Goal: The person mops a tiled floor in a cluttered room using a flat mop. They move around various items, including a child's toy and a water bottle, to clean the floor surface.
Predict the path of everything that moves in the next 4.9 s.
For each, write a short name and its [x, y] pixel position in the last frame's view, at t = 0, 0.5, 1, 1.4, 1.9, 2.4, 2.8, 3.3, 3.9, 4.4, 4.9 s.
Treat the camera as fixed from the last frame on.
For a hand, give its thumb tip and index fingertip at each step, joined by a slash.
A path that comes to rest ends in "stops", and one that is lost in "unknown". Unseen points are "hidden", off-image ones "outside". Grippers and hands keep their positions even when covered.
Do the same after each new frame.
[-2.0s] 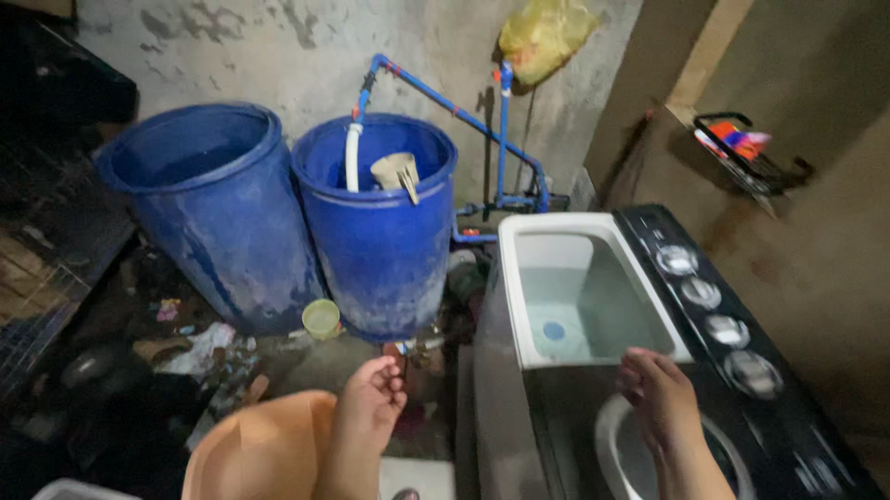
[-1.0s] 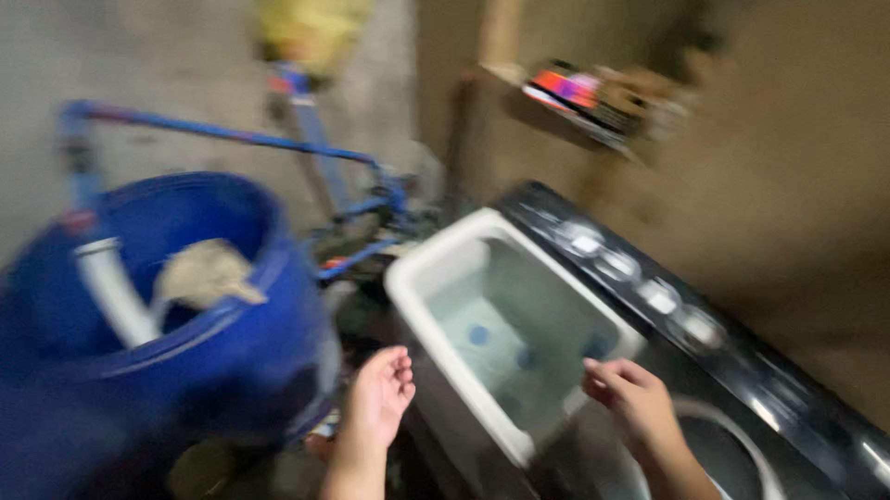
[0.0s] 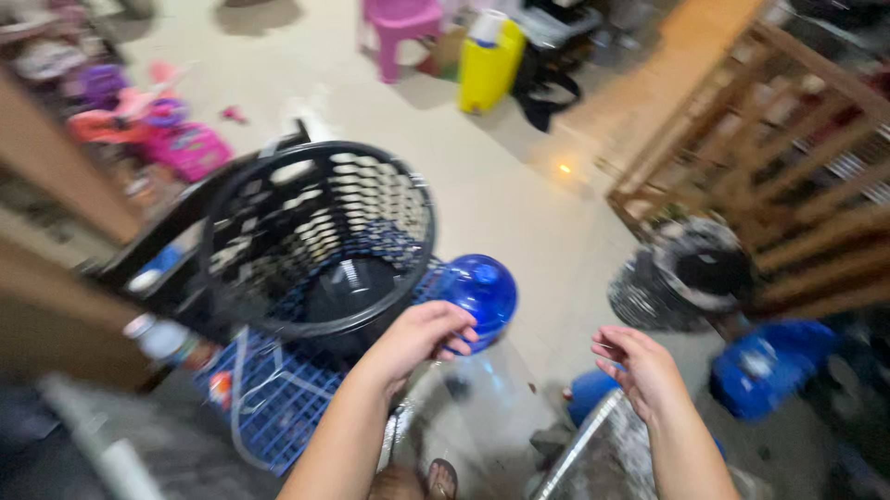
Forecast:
left hand: [459, 318]/[469, 327] [469, 186]/[476, 191] [502, 115]/[508, 117] [531, 94]/[536, 95] [463, 57]/[467, 58] outside outside outside outside outside outside
right hand: [615, 336]/[605, 333] [695, 309]/[688, 305] [705, 201]/[699, 200] [709, 135]/[699, 141] [600, 70]/[593, 75] [509, 2]/[504, 7] outside outside outside outside outside

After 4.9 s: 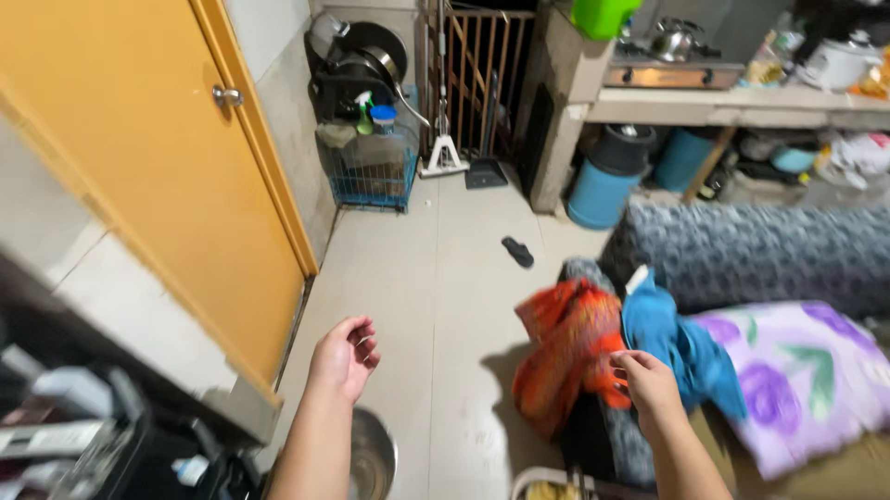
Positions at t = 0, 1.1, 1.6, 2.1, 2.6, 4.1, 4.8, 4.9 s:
white flat mop with metal pole: [442, 76] [442, 76] [442, 76] [442, 76] [473, 145] [269, 305] outside outside
left hand: [359, 316]/[363, 321] [382, 175]/[385, 178] [366, 158]/[368, 162] [457, 162]/[462, 165] [463, 216]/[465, 217] [464, 335]/[459, 331] outside outside
right hand: [621, 354]/[616, 357] [559, 194]/[556, 198] [483, 129]/[482, 132] [517, 142]/[520, 143] [462, 137]/[465, 141] [279, 325]/[285, 313] outside outside

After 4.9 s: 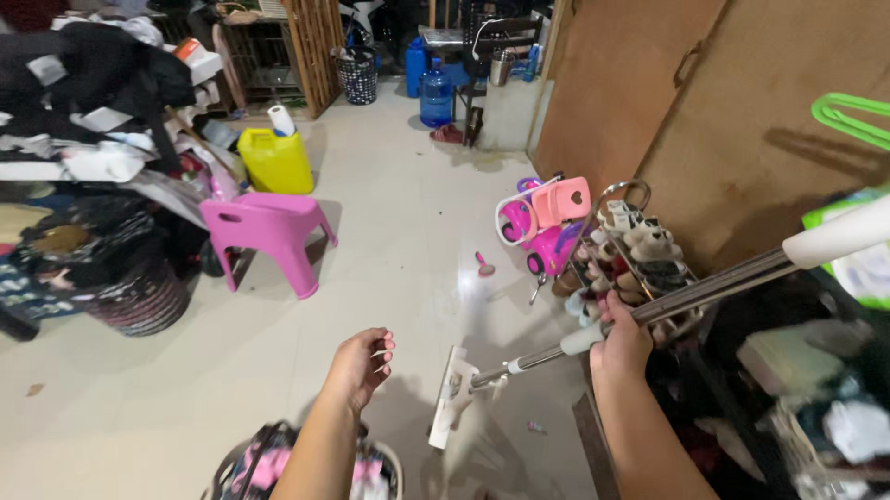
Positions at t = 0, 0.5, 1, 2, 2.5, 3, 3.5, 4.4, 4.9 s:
white flat mop with metal pole: [619, 325] [587, 217] [551, 184] [481, 93] [477, 99] [502, 107] [523, 112] [529, 126] [499, 123]
left hand: [382, 334]/[386, 338] [385, 262]/[389, 266] [356, 179]/[360, 183] [449, 140]/[447, 132] [486, 148]/[486, 147] [503, 148]/[506, 145] [527, 145]/[530, 138] [523, 163]/[525, 166] [500, 140]/[498, 142]
right hand: [614, 295]/[619, 303] [575, 197]/[582, 202] [573, 145]/[569, 158] [495, 79]/[498, 81] [479, 102]/[481, 104] [508, 95]/[509, 98] [531, 102]/[531, 104] [554, 128]/[552, 131] [538, 98]/[535, 103]

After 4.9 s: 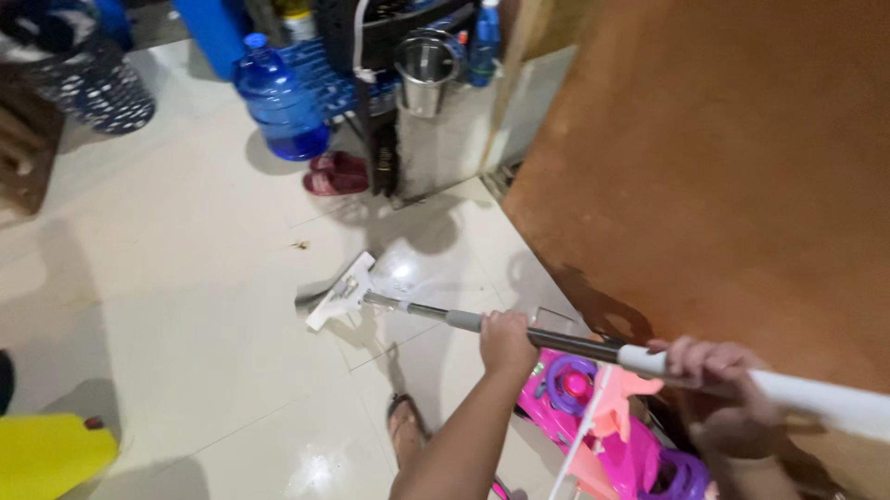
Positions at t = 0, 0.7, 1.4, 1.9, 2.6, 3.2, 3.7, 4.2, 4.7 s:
white flat mop with metal pole: [549, 340] [463, 231] [441, 242] [446, 258] [479, 258] [538, 298] [333, 285] [176, 224] [231, 194]
left hand: [535, 331]/[527, 329] [467, 237]/[454, 247] [438, 259]/[437, 259] [445, 271]/[444, 271] [485, 271]/[469, 269] [528, 313]/[525, 308] [339, 297]/[341, 295] [215, 256]/[196, 232] [255, 212]/[253, 217]
right hand: [719, 369]/[714, 384] [576, 199]/[573, 216] [540, 200]/[535, 220] [552, 241]/[547, 256] [594, 222]/[593, 241] [745, 249]/[729, 281] [401, 262]/[402, 275] [173, 196]/[171, 196] [258, 143]/[261, 148]

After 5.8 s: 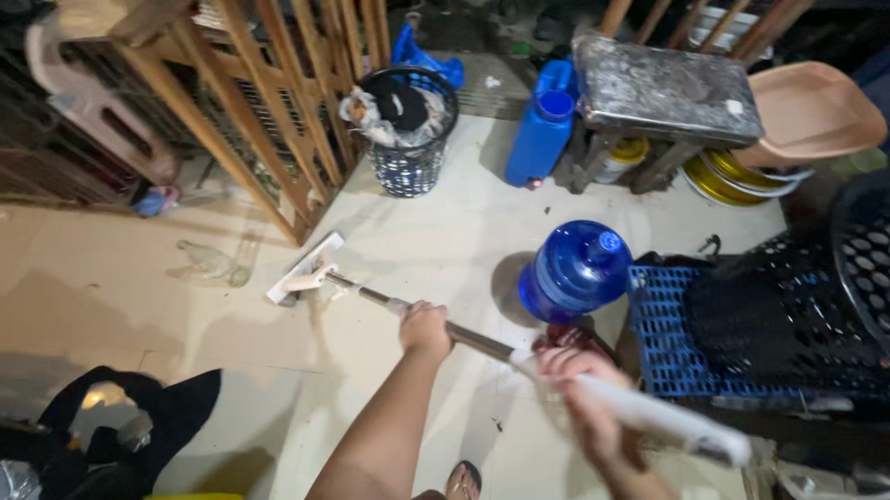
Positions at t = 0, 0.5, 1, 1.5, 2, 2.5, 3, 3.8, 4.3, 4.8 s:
white flat mop with metal pole: [466, 336] [683, 386] [636, 265] [710, 45] [828, 53] outside outside outside outside outside
left hand: [452, 336]/[444, 322] [648, 374]/[645, 369] [593, 277]/[590, 278] [657, 125]/[644, 125] [800, 93]/[772, 95] outside outside outside outside outside
right hand: [570, 381]/[565, 372] outside [839, 244]/[820, 269] outside [888, 72]/outside [726, 301]/[723, 304] outside outside outside outside

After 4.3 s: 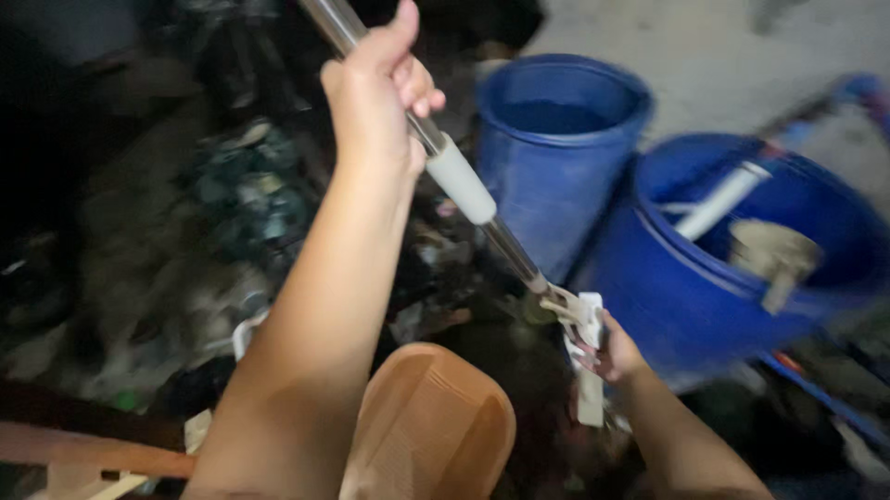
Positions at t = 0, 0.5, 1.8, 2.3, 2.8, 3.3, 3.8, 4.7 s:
white flat mop with metal pole: [431, 142] [328, 196] [385, 156] [380, 163] [383, 164] [389, 166] [355, 177] [441, 150]
left hand: [405, 14]/[390, 82] [307, 99]/[295, 146] [397, 113]/[395, 141] [395, 120]/[391, 147] [399, 123]/[395, 151] [401, 125]/[398, 152] [353, 101]/[357, 136] [467, 122]/[471, 151]
right hand: [601, 317]/[584, 325] [528, 287]/[531, 288] [472, 188]/[470, 210] [469, 191]/[467, 211] [469, 197]/[467, 217] [469, 207]/[473, 227] [519, 239]/[553, 243] [477, 214]/[478, 181]

